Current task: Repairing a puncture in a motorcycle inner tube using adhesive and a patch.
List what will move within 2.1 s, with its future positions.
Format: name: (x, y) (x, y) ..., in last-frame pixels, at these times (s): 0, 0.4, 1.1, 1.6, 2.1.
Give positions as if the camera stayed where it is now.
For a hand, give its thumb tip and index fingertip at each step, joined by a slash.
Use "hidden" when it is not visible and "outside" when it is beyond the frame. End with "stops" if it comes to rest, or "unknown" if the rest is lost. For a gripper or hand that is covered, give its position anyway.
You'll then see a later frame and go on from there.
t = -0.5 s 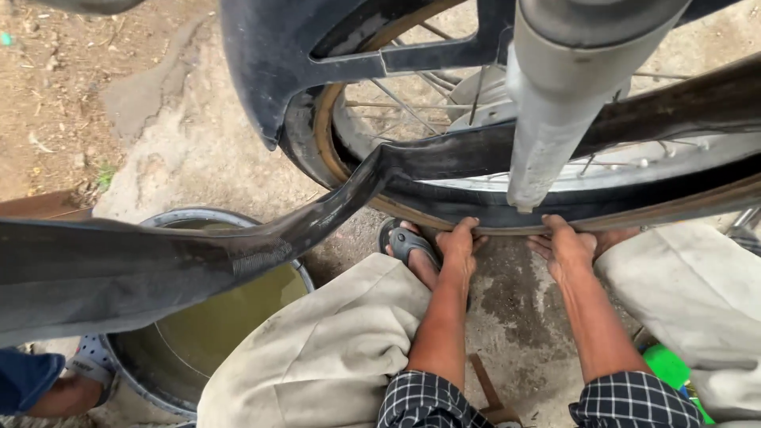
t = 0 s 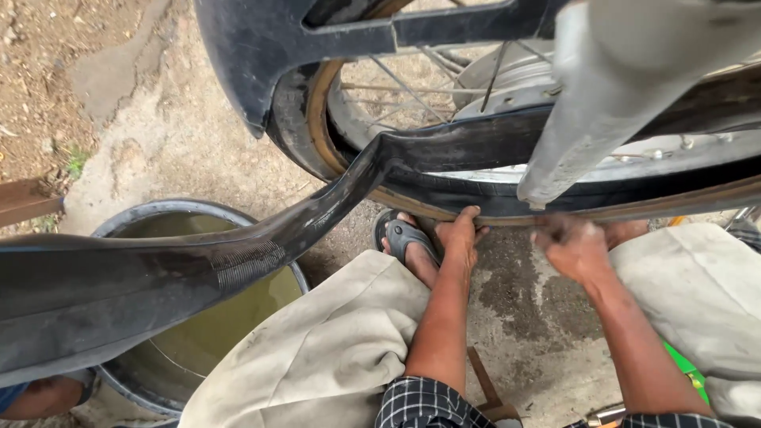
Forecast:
right hand: (536, 240)/(542, 230) (526, 213)/(530, 193) (535, 216)/(520, 200) (547, 213)/(531, 204) (548, 202)/(534, 194)

